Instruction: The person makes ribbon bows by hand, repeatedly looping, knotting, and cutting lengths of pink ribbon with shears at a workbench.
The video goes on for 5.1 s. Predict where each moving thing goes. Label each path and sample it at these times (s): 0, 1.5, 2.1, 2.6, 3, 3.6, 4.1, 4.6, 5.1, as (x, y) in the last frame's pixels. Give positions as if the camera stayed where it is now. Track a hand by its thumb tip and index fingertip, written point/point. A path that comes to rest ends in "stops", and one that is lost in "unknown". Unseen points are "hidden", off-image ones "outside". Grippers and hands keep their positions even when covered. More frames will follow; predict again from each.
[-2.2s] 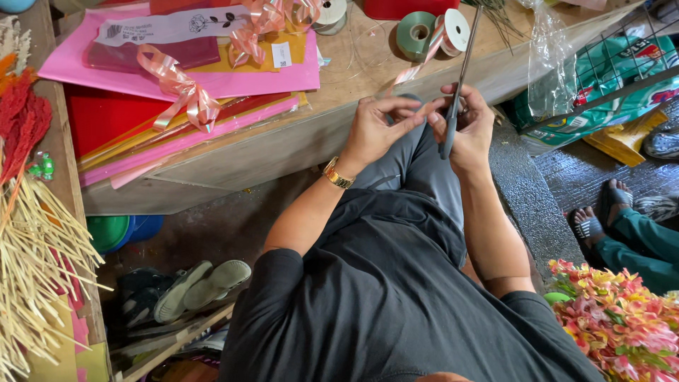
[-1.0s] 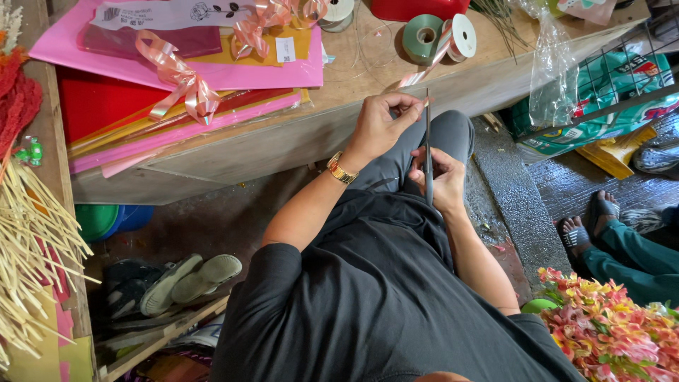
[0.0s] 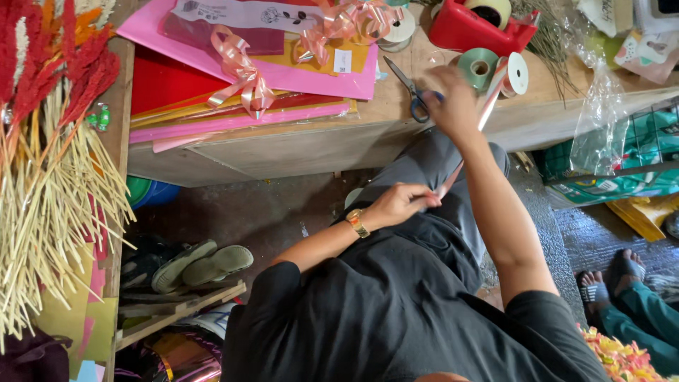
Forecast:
blue-handled scissors: (413, 92) (426, 100) stops
white spool of pink ribbon: (515, 74) (490, 83) (506, 92) (508, 84) (523, 76) (530, 85) stops
length of pink ribbon: (450, 183) (447, 177) (445, 170) (304, 178) (291, 212) (368, 167) (382, 162) (392, 181) (397, 149)
left hand: (438, 207)/(439, 205) (422, 199)/(430, 198) (398, 217)/(401, 220) (138, 268)/(98, 260) (34, 353)/outside (346, 138)/(355, 153) (307, 129)/(303, 132) (340, 161)/(336, 136) (390, 132)/(392, 136)
right hand: (425, 100)/(423, 78) (484, 84)/(492, 85) (513, 88)/(517, 84) (523, 81)/(535, 72) (542, 69)/(538, 66) (398, 218)/(392, 213) (459, 187)/(457, 182) (441, 185)/(433, 185) (427, 160)/(428, 128)

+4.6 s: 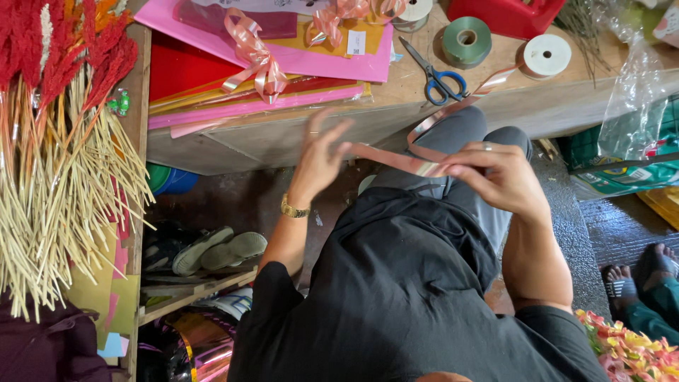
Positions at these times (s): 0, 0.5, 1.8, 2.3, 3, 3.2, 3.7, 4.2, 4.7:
length of pink ribbon: (398, 160) (402, 125) (424, 107) (440, 124) (404, 114) (404, 114) (387, 105) (402, 116) (400, 113)
left hand: (346, 142)/(342, 116) (394, 107)/(397, 112) (414, 106)/(411, 97) (430, 135)/(440, 113) (408, 113)/(404, 113) (405, 121)/(400, 117) (386, 103)/(386, 104) (400, 109)/(397, 109) (400, 112)/(398, 109)
right hand: (447, 162)/(439, 162) (434, 137)/(436, 104) (453, 106)/(448, 86) (442, 127)/(411, 114) (406, 115)/(407, 111) (406, 114)/(406, 113) (410, 145)/(412, 123) (402, 120)/(407, 111) (399, 117)/(405, 111)

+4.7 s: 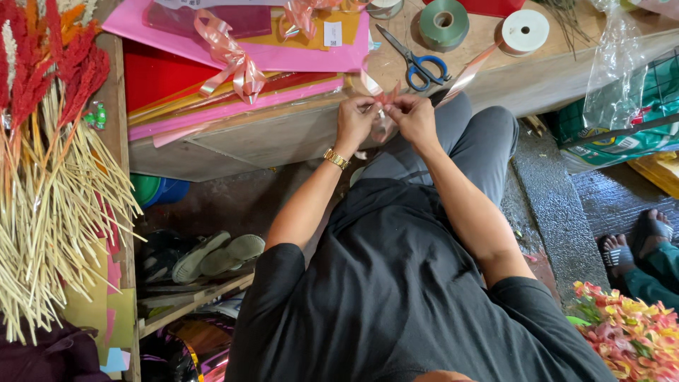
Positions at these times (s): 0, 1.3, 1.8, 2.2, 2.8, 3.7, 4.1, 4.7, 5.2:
white spool of pink ribbon: (525, 33) (525, 33) (525, 33) (525, 33) (525, 33) (525, 33) (528, 39) (529, 41) (530, 48)
length of pink ribbon: (382, 102) (388, 97) (413, 100) (415, 106) (422, 92) (357, 48) (311, 156) (248, 232) (241, 186)
left hand: (382, 102)/(379, 98) (389, 103)/(384, 100) (410, 109)/(401, 102) (404, 114)/(405, 107) (423, 99)/(427, 89) (354, 56)/(363, 62) (327, 166)/(328, 160) outside (288, 170)/(293, 177)
right hand: (381, 106)/(386, 100) (385, 103)/(389, 94) (400, 103)/(407, 93) (399, 108)/(407, 101) (421, 97)/(425, 79) (443, 104)/(426, 86) (504, 44)/(526, 38) (510, 39)/(528, 44) (417, 80)/(414, 94)

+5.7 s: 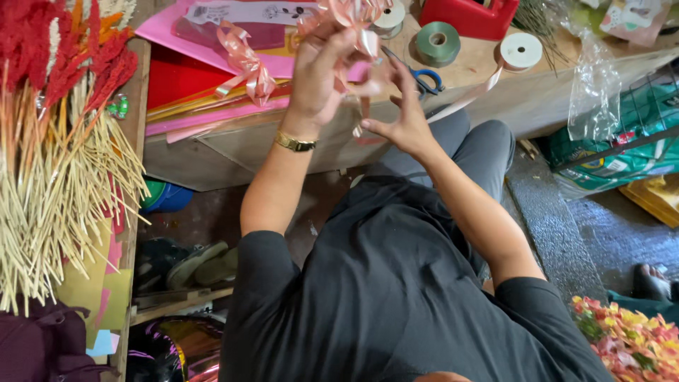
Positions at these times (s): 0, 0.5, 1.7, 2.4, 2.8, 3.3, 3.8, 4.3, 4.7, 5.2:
length of pink ribbon: (355, 42) (305, 60) (378, 76) (394, 89) (390, 90) (386, 85) (373, 84) (398, 84) (402, 81) (406, 77)
left hand: (347, 32)/(353, 30) (285, 46)/(294, 55) (375, 81)/(373, 82) (393, 89)/(391, 87) (393, 93)/(393, 87) (386, 96)/(389, 91) (378, 90)/(376, 87) (402, 98)/(401, 102) (400, 92)/(403, 88) (406, 85)/(402, 75)
right hand: (362, 123)/(387, 68) (437, 113)/(434, 103) (407, 78)/(421, 78) (391, 90)/(398, 83) (397, 95)/(398, 87) (392, 103)/(393, 88) (383, 92)/(386, 90) (415, 69)/(418, 63) (408, 95)/(401, 91) (426, 86)/(428, 79)

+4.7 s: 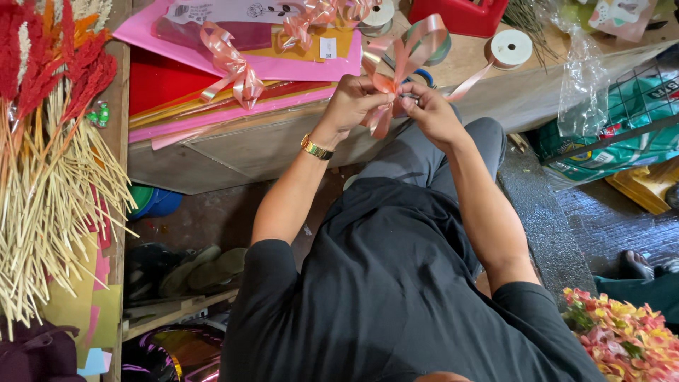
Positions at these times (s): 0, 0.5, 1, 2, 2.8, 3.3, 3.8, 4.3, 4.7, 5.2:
white spool of pink ribbon: (510, 49) (510, 49) (510, 49) (510, 49) (488, 65) (514, 56) (513, 53) (507, 50) stops
length of pink ribbon: (395, 83) (398, 78) (405, 85) (400, 91) (353, 83) (265, 114) (298, 85) (333, 55) (320, 55) (395, 87)
left hand: (393, 95)/(395, 92) (398, 86)/(394, 76) (406, 88)/(400, 83) (407, 105)/(404, 101) (355, 84)/(357, 79) (270, 124)/(266, 113) unknown
right hand: (400, 96)/(394, 92) (418, 87)/(420, 79) (404, 94)/(409, 86) (400, 101)/(407, 91) (484, 63)/(489, 61) (500, 51)/(513, 56) (492, 51)/(515, 45) (391, 114)/(352, 121) (424, 110)/(423, 111) (404, 111)/(394, 110)

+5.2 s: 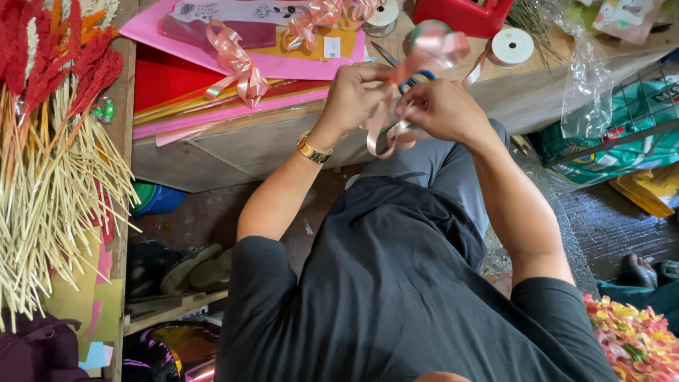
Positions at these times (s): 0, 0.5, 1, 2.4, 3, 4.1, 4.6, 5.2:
blue-handled scissors: (403, 72) (403, 72) (403, 72) (403, 72) (403, 72) (403, 72) (405, 73) (359, 121)
length of pink ribbon: (401, 83) (410, 97) (394, 99) (397, 92) (392, 99) (347, 89) (290, 52) (298, 57)
left hand: (395, 83)/(398, 76) (399, 105)/(403, 110) (393, 102)/(398, 100) (397, 100)/(395, 96) (389, 110)/(390, 104) (348, 98)/(348, 95) (291, 57)/(290, 55) (295, 65)/(296, 63)
right hand: (409, 107)/(399, 106) (410, 96)/(413, 75) (415, 104)/(411, 106) (395, 101)/(404, 98) (391, 107)/(395, 103) (412, 97)/(405, 91) (418, 88)/(415, 72) (371, 121)/(343, 143)

